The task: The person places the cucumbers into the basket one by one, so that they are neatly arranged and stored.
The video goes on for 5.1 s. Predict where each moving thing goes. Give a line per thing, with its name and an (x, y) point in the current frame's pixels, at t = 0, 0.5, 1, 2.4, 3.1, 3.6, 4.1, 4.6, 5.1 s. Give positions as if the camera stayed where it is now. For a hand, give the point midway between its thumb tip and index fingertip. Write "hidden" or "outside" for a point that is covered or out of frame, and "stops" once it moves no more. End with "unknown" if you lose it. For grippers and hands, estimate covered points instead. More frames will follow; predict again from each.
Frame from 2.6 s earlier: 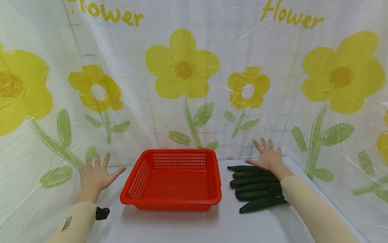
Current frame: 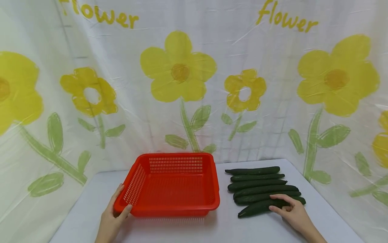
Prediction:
dark green cucumber: (270, 205) (272, 208) (271, 208) (266, 188) (250, 169) (235, 165) (219, 161) (206, 157) (194, 151)
right hand: (267, 201) (267, 208) (267, 207) (263, 187) (249, 169) (233, 165) (215, 161) (202, 157) (189, 152)

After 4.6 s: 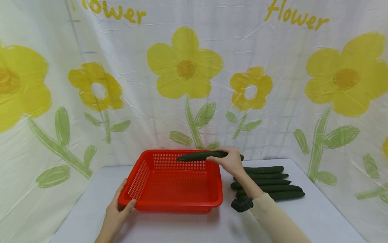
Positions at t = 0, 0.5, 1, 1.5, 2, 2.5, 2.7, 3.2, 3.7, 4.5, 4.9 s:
dark green cucumber: (210, 155) (198, 149) (185, 148) (181, 152) (181, 159) (181, 165) (180, 166) (180, 172) stops
right hand: (206, 155) (193, 150) (180, 148) (175, 151) (175, 158) (174, 164) (174, 166) (175, 166) (173, 164) (213, 169) (241, 181)

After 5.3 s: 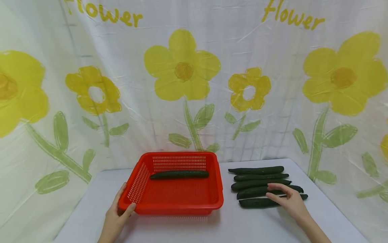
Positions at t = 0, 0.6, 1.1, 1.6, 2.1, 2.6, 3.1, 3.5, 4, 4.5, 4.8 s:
dark green cucumber: (272, 202) (272, 202) (273, 202) (275, 204) (274, 205) (274, 204) (273, 200) (278, 192) (267, 190) (251, 179) (239, 172)
right hand: (264, 189) (271, 196) (267, 202) (269, 204) (268, 204) (268, 204) (268, 199) (273, 193) (264, 191) (246, 179) (234, 173)

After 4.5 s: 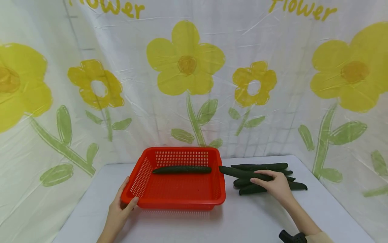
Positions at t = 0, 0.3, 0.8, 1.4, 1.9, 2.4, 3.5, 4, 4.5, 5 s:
dark green cucumber: (255, 176) (242, 169) (221, 158) (202, 151) (193, 149) (182, 151) (183, 158) (183, 162) (182, 165) (182, 167)
right hand: (249, 176) (237, 170) (217, 159) (197, 151) (187, 149) (176, 151) (175, 158) (175, 161) (175, 164) (176, 166)

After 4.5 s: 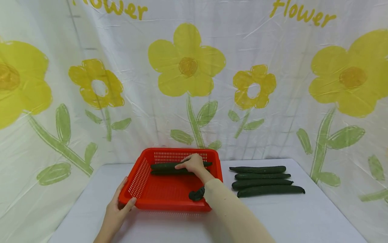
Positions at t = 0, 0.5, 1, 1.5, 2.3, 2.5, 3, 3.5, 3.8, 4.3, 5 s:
dark green cucumber: (181, 166) (181, 168) (180, 177) stops
right hand: (174, 165) (175, 167) (176, 165) (173, 163) (202, 170) (215, 173) (245, 184) (264, 186) (270, 185) (270, 188) (266, 193)

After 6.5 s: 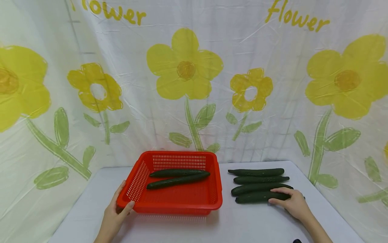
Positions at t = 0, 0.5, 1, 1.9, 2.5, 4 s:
dark green cucumber: (270, 196) (269, 192) (267, 186) (261, 176) (227, 162) (184, 152)
right hand: (266, 195) (266, 191) (268, 184) (262, 176) (227, 162) (178, 151)

